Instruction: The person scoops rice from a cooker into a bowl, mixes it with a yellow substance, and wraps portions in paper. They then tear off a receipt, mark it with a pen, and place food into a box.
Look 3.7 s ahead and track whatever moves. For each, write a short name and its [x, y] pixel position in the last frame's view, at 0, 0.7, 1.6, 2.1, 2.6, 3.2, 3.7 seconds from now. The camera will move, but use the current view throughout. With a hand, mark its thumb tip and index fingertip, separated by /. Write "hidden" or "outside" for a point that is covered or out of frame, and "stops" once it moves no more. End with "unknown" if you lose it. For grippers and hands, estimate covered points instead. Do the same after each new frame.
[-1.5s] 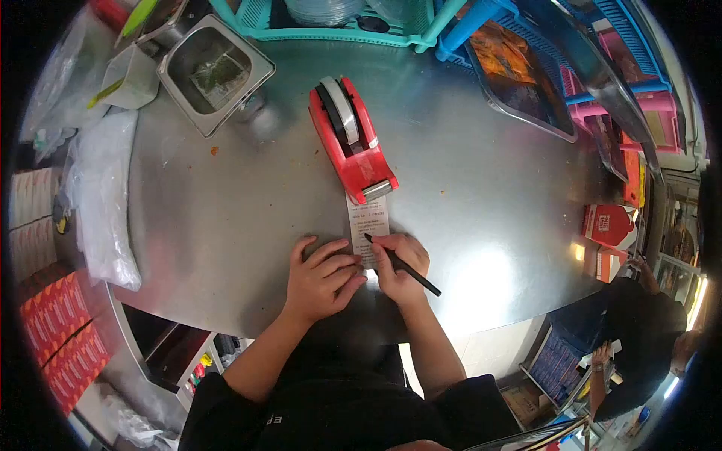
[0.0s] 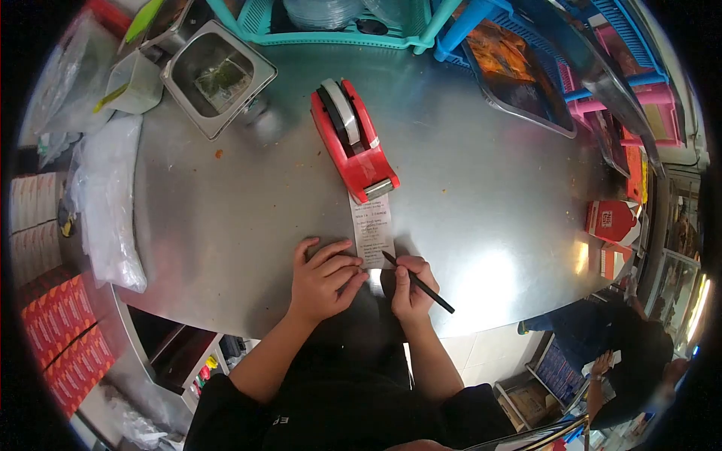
black pen: [419, 282] [440, 255] [406, 272] [468, 213] stops
red paper takeout box with food: [611, 221] [611, 221] [611, 221] [617, 222] [631, 231] [552, 268] [542, 261]
left hand: [362, 275]/[356, 275] [362, 275]/[355, 275] [366, 276]/[362, 268] [368, 274]/[366, 268] [359, 272]/[355, 262] [522, 328]/[534, 298] [537, 299]/[540, 282]
right hand: [399, 266]/[399, 264] [421, 240]/[419, 234] [390, 248]/[388, 243] [620, 236]/[635, 240] [623, 252]/[631, 247] [602, 289]/[618, 264] [547, 289]/[563, 268]

